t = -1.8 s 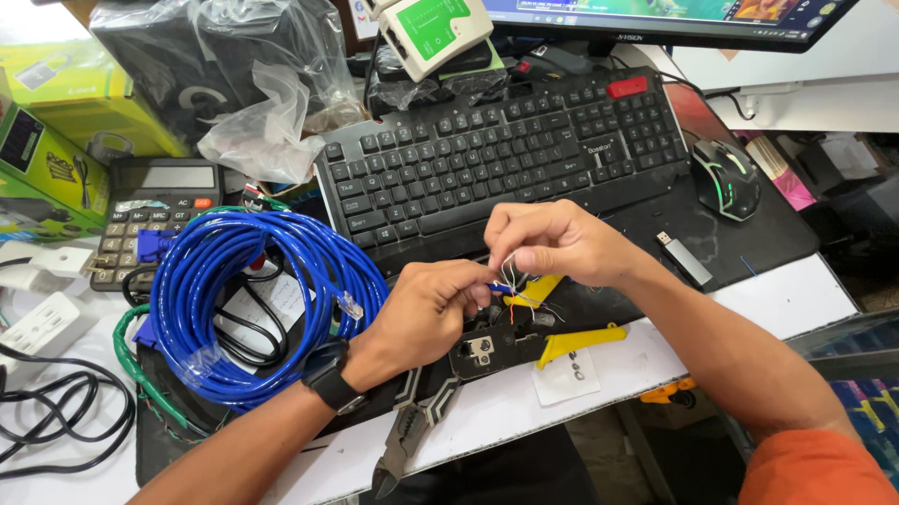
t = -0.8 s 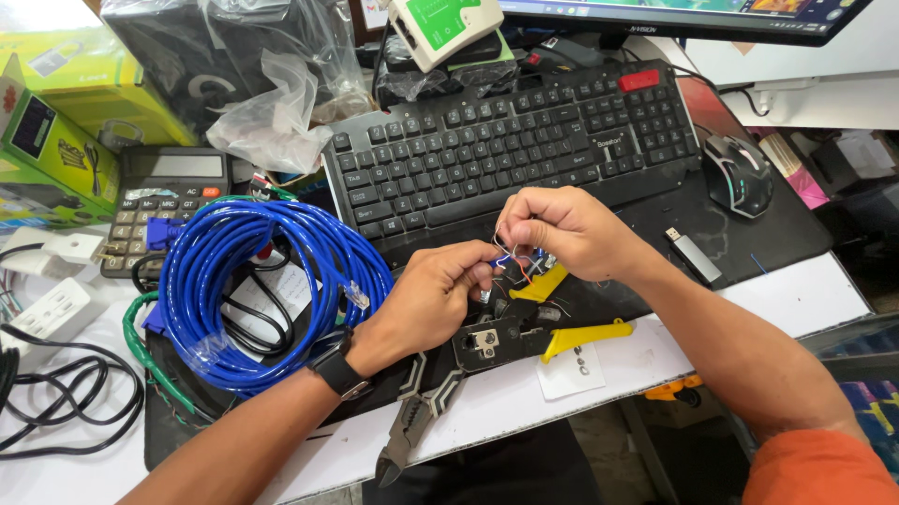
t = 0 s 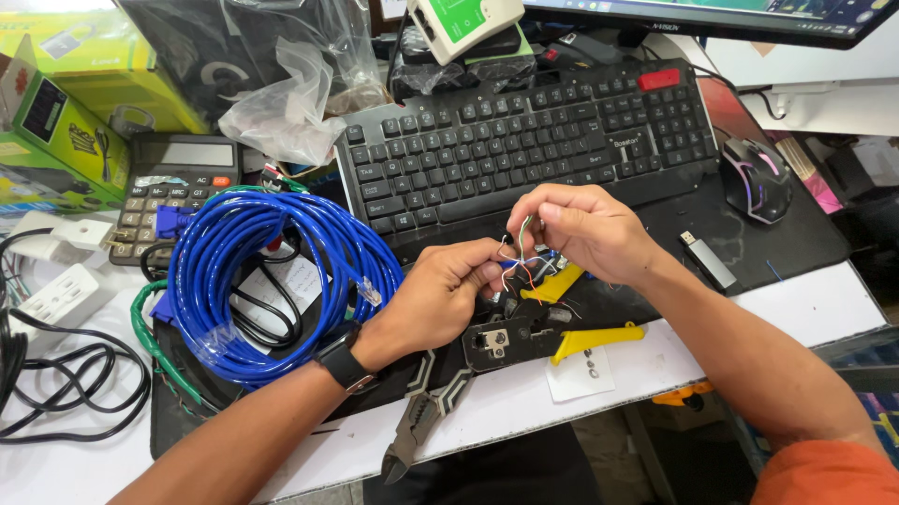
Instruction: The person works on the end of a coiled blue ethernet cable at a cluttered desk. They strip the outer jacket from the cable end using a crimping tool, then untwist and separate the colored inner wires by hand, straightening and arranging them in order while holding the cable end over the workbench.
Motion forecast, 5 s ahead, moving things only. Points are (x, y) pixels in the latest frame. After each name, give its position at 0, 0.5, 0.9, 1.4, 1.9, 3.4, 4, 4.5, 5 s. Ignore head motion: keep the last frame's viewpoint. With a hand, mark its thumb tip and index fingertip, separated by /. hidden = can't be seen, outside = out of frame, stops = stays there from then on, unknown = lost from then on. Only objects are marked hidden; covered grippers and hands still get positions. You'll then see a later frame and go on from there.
left hand: (499, 268)/(516, 265) (496, 272)/(515, 265) (496, 266)/(505, 252) (501, 265)/(498, 235) (503, 247)/(512, 234) (525, 271)/(519, 242) (520, 256)/(524, 252) (522, 261)/(516, 256) (525, 261)/(518, 255)
right hand: (550, 208)/(517, 224) (528, 262)/(514, 240) (522, 238)/(512, 200) (532, 223)/(526, 200) (520, 242)/(525, 235) (523, 225)/(531, 222) (517, 246)/(525, 246) (526, 251)/(534, 245) (529, 244)/(536, 240)

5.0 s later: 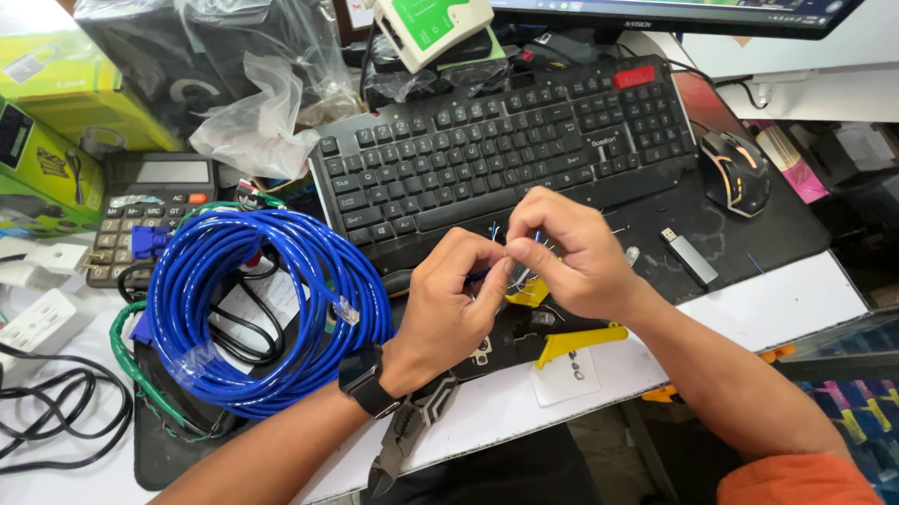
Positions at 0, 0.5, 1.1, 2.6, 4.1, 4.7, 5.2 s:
left hand: (510, 265)/(502, 259) (515, 266)/(505, 258) (511, 264)/(503, 258) (510, 270)/(517, 270) (495, 245)/(494, 247) (499, 252)/(499, 251) (498, 248)/(502, 250)
right hand: (513, 248)/(519, 243) (511, 253)/(517, 249) (511, 251)/(518, 244) (518, 244)/(496, 244) (525, 236)/(521, 242) (527, 225)/(520, 226) (534, 235)/(527, 209)

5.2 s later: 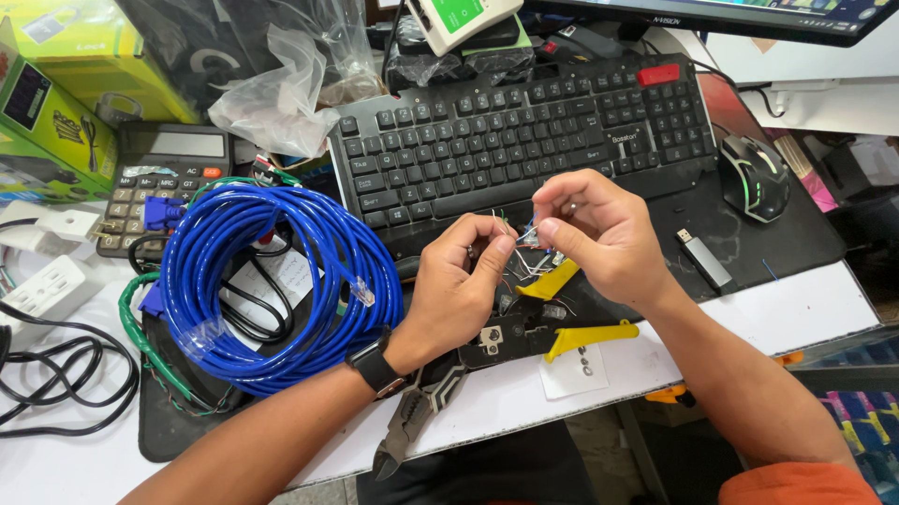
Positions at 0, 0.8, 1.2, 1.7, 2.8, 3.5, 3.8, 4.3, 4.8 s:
left hand: (509, 240)/(513, 242) (509, 242)/(511, 241) (490, 231)/(495, 231) (499, 237)/(504, 237) (496, 248)/(504, 217) (508, 257)/(491, 295) (512, 268)/(504, 251) (517, 261)/(514, 265) (495, 267)/(507, 260)
right hand: (546, 229)/(541, 202) (554, 222)/(551, 210) (551, 263)/(550, 238) (532, 254)/(541, 237) (531, 237)/(531, 225) (523, 248)/(528, 241) (530, 242)/(534, 241) (531, 242)/(536, 238) (531, 236)/(539, 236)

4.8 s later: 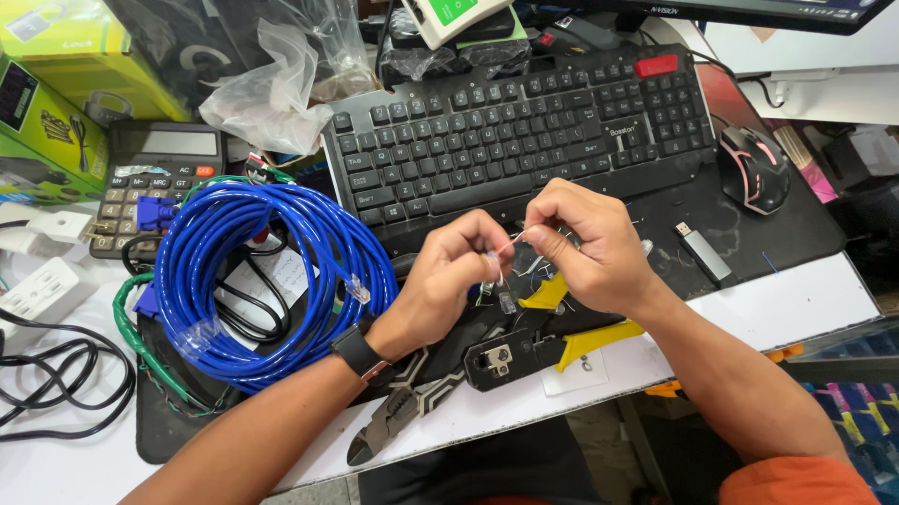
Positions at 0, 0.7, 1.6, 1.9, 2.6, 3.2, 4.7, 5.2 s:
left hand: (493, 263)/(505, 256) (497, 243)/(478, 224) (527, 252)/(515, 255) (501, 230)/(488, 238) (516, 261)/(505, 269) (505, 236)/(502, 244) (491, 222)/(495, 231) (499, 220)/(498, 231)
right hand: (529, 232)/(537, 231) (529, 229)/(535, 228) (530, 226)/(534, 229) (521, 242)/(522, 237) (532, 237)/(532, 248) (529, 275)/(538, 269) (526, 261)/(523, 251) (524, 269)/(534, 263)

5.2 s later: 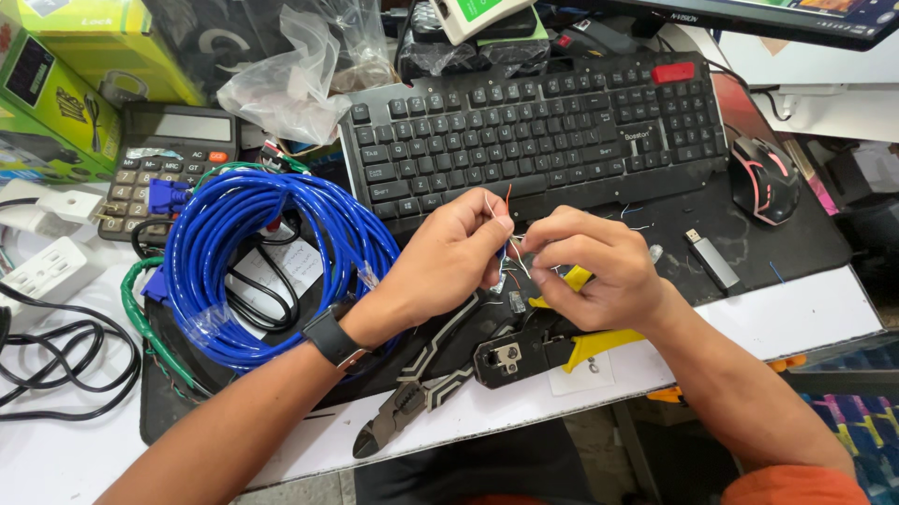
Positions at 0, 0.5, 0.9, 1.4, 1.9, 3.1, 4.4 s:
left hand: (509, 219)/(506, 230) (520, 236)/(520, 234) (532, 251)/(527, 239) (519, 227)/(524, 236) (524, 236)/(527, 244) (511, 233)/(516, 244) (523, 243)/(530, 240)
right hand: (532, 269)/(544, 263) (546, 241)/(543, 237) (554, 225)/(548, 225) (551, 261)/(556, 250) (526, 296)/(526, 278) (536, 244)/(543, 232) (549, 233)/(545, 234)

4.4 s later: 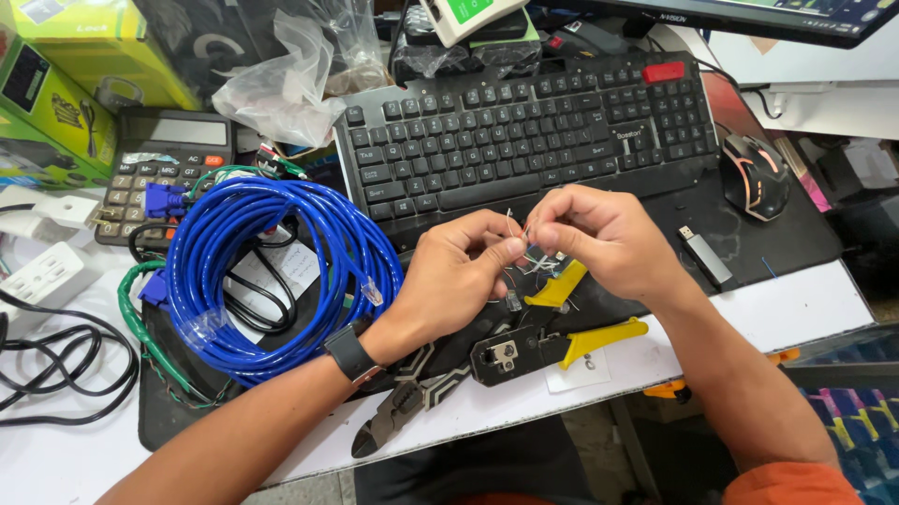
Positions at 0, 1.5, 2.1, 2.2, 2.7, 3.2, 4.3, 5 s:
left hand: (519, 243)/(526, 240) (508, 231)/(510, 237) (523, 249)/(527, 252) (522, 243)/(529, 244) (534, 258)/(530, 252) (515, 236)/(515, 232) (523, 245)/(524, 246) (509, 236)/(506, 229)
right hand: (544, 233)/(540, 233) (553, 250)/(549, 243) (550, 237)/(548, 240) (550, 219)/(547, 226) (552, 213)/(546, 226) (556, 225)/(551, 208) (552, 221)/(548, 227) (529, 238)/(525, 245)

